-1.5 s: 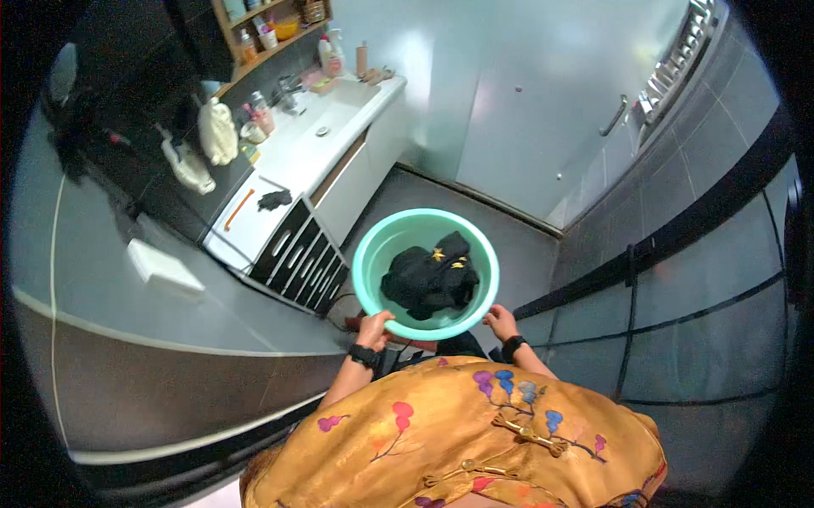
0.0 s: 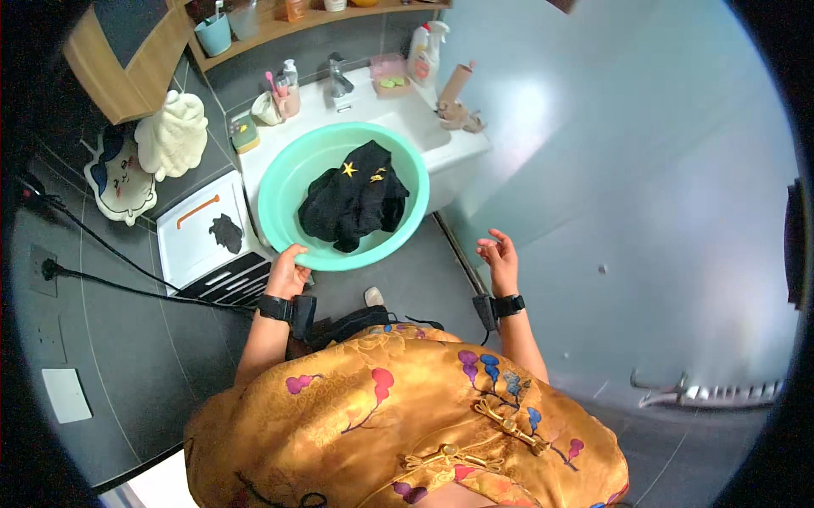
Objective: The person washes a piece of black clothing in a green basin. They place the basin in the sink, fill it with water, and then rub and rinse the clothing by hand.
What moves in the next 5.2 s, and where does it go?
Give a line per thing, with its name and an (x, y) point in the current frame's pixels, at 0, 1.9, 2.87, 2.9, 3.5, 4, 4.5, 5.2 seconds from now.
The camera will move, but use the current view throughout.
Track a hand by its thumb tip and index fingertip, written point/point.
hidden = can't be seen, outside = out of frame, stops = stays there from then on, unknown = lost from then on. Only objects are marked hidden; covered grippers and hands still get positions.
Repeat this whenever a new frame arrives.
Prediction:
green plastic basin: (343, 196) (344, 148) stops
black garment with yellow star: (352, 197) (349, 151) stops
left hand: (301, 243)/(301, 243) (334, 206)/(332, 204) (313, 233)/(312, 231) (312, 232)/(311, 230) (325, 213)/(321, 213) (328, 218)/(323, 220) (334, 227)/(330, 227) (331, 223)/(330, 223)
right hand: (489, 239)/(491, 228) (343, 37)/(338, 40) (367, 127)/(358, 115) (372, 133)/(362, 122) (391, 163)/(385, 161) (386, 166)/(388, 165) stops

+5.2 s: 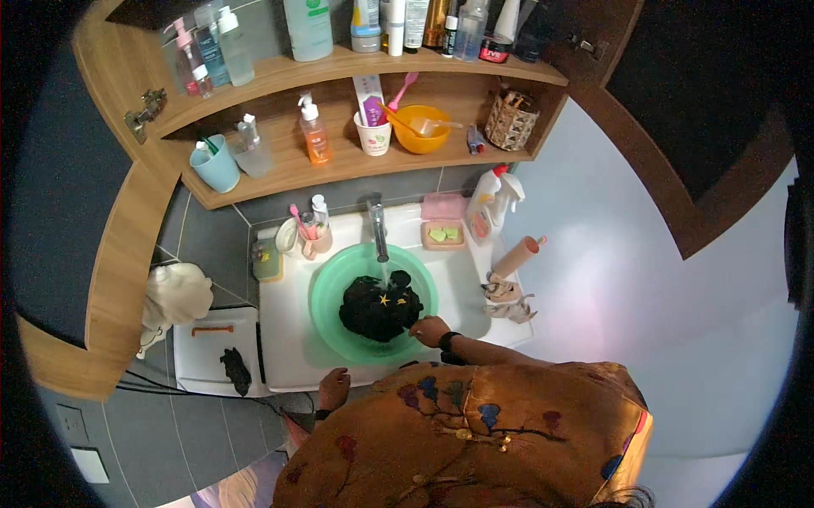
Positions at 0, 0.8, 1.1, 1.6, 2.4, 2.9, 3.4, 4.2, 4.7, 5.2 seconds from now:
left hand: (343, 372)/(343, 369) (346, 382)/(344, 377) (346, 384)/(344, 380) (343, 401)/(341, 394) (343, 410)/(341, 403) (342, 413)/(339, 407) (307, 431)/(305, 425) (317, 387)/(320, 381) (362, 334)/(366, 332) (344, 358)/(347, 353)
right hand: (416, 331)/(411, 331) (417, 328)/(414, 330) (414, 326)/(414, 326) (403, 276)/(405, 264) (392, 276)/(397, 270) (379, 284)/(382, 273) (387, 257)/(385, 265) (395, 260)/(389, 262) (382, 298)/(389, 283) (385, 297)/(396, 282)

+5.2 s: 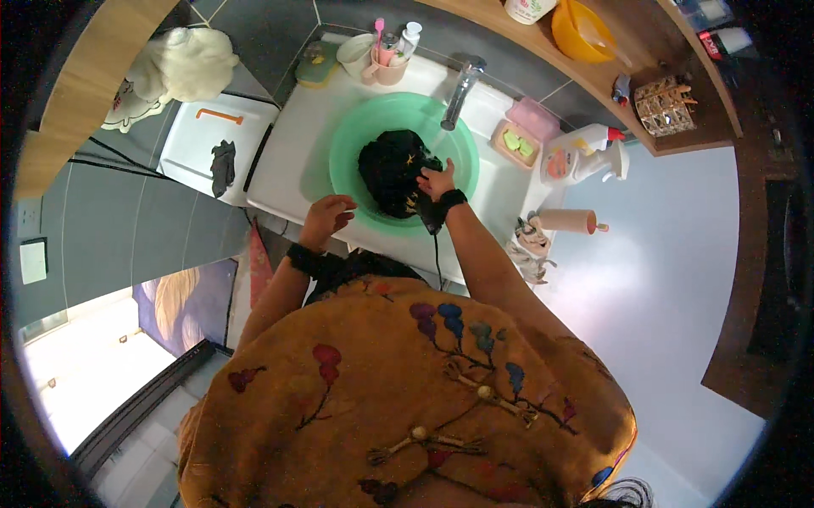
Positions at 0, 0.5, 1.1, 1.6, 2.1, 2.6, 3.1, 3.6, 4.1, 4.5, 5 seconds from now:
black garment with yellow star: (396, 171) (393, 172) (409, 169) (403, 170) (403, 175) (406, 172) (416, 183) (422, 173) (427, 177) (427, 188) (420, 187)
left hand: (344, 202)/(349, 199) (322, 206)/(328, 201) (325, 196)/(332, 191) (319, 200)/(326, 197) (310, 216)/(316, 212) (383, 150)/(381, 143) (418, 182)/(417, 154) (416, 149)/(415, 127) (421, 204)/(432, 195) (439, 160)/(442, 148) (412, 176)/(414, 160)
right hand: (422, 163)/(442, 156) (419, 156)/(415, 160) (475, 135)/(452, 128) (427, 162)/(456, 145) (405, 183)/(418, 166) (445, 188)/(442, 185) (462, 233)/(457, 230) (466, 213)/(461, 210) (463, 217)/(458, 213) (473, 242)/(468, 238) (470, 254)/(466, 248)

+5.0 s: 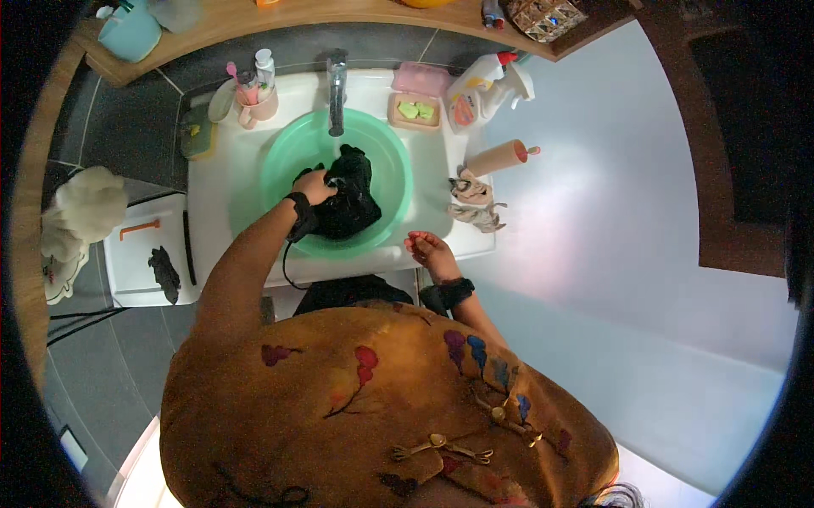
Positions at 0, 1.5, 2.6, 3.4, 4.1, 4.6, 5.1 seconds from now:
left hand: (331, 191)/(327, 174) (355, 217)/(369, 200) (330, 239)/(332, 221) (314, 215)/(307, 194) (326, 224)/(324, 211) (332, 207)/(331, 199) (326, 206)/(327, 198)
right hand: (418, 237)/(412, 233) (417, 245)/(411, 242) (366, 178)/(355, 183) (349, 220)/(339, 203) (385, 216)/(379, 208) (361, 192)/(349, 195) (390, 162)/(389, 163)

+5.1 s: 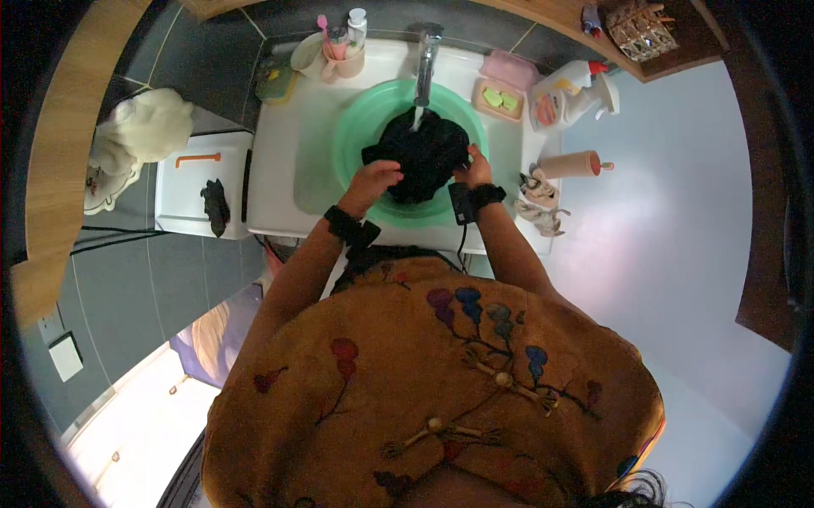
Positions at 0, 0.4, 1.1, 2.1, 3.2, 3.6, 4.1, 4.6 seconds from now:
left hand: (396, 172)/(398, 165) (351, 191)/(352, 186) (338, 197)/(339, 190) (343, 209)/(342, 204) stops
right hand: (466, 143)/(464, 144) (421, 155)/(449, 120) (400, 181)/(411, 153) (436, 196)/(434, 197) stops

